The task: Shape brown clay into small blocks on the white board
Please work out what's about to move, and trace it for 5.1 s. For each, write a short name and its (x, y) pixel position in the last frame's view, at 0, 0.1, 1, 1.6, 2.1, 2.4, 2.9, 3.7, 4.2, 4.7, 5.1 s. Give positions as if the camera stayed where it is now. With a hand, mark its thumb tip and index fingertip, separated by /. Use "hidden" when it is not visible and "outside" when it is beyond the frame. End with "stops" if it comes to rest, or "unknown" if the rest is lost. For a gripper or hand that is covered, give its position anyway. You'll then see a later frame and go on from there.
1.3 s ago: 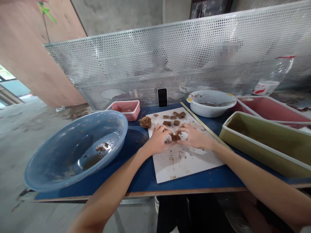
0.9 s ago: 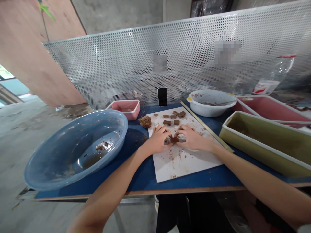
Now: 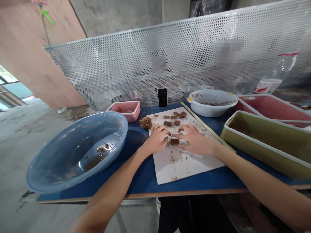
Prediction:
left hand: (168, 139)/(170, 138) (166, 138)/(170, 137) (176, 145)/(175, 141) (176, 146)/(174, 141) (176, 145)/(174, 141) (176, 145)/(175, 141) (175, 144)/(174, 137) (165, 132)/(168, 133) (168, 134)/(170, 135) (170, 136)/(172, 136) (172, 141)/(172, 138)
right hand: (177, 145)/(173, 139) (179, 146)/(173, 140) (183, 149)/(173, 140) (183, 148)/(174, 139) (184, 149)/(176, 145) (184, 149)/(177, 146) (225, 125)/(224, 116) (186, 139)/(178, 133) (180, 148)/(170, 140) stops

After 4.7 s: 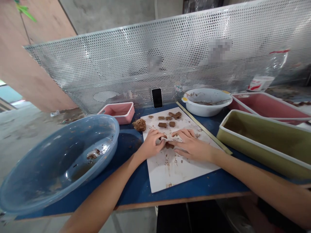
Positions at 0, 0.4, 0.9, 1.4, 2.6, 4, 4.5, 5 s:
left hand: (165, 140)/(167, 139) (167, 144)/(167, 141) (169, 147)/(167, 143) (169, 147)/(167, 143) (159, 141)/(163, 140) (167, 151)/(168, 157) (166, 152)/(168, 157) (164, 151)/(160, 157)
right hand: (174, 151)/(166, 144) (175, 151)/(167, 145) (177, 148)/(169, 144) (178, 148)/(171, 144) (179, 145)/(175, 139) (174, 150)/(170, 143) (175, 151)/(169, 147) (176, 149)/(172, 144)

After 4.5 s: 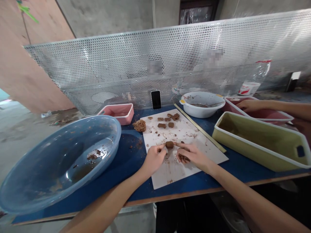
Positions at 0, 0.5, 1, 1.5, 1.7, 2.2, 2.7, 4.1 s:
left hand: (167, 151)/(169, 155) (165, 150)/(161, 155) (166, 151)/(163, 156) (165, 150)/(164, 157) (166, 150)/(167, 156) (167, 148)/(166, 146) (175, 153)/(166, 137) (176, 149)/(168, 138)
right hand: (175, 149)/(168, 146) (176, 148)/(171, 143) (176, 148)/(170, 149) (176, 147)/(171, 147) (176, 147)/(172, 151) (177, 137)/(173, 140) (172, 128)/(172, 142) (173, 132)/(171, 141)

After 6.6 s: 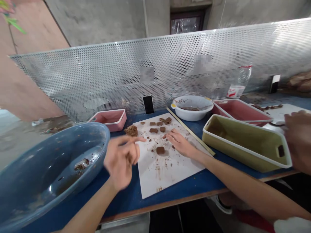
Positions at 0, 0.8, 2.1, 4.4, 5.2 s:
right hand: (166, 135)/(163, 140) (165, 136)/(163, 141) (163, 156)/(163, 150) (210, 126)/(207, 127) (162, 156)/(161, 159)

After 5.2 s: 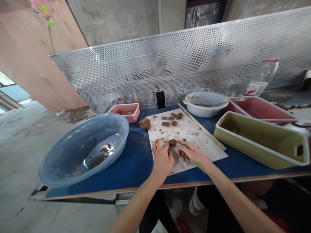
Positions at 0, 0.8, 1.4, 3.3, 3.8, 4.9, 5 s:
left hand: (167, 152)/(171, 145) (167, 151)/(171, 145) (165, 151)/(166, 141) (164, 127)/(173, 125) (163, 135)/(171, 135) (164, 139)/(173, 140) (164, 139)/(173, 140)
right hand: (175, 144)/(173, 148) (176, 145)/(173, 145) (176, 149)/(171, 139) unknown

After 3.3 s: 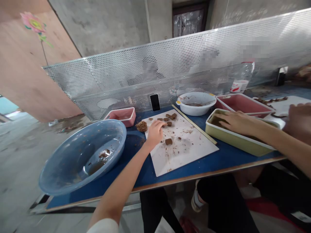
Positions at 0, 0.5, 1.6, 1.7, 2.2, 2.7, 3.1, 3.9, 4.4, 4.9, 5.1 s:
left hand: (159, 129)/(168, 125) (160, 136)/(167, 135) (161, 139)/(169, 140) (161, 139)/(169, 140) (161, 139)/(170, 140) (161, 140)/(170, 140) (160, 136)/(168, 134) (157, 135)/(165, 134) (161, 138)/(169, 137) (160, 137)/(169, 136) (159, 136)/(168, 133)

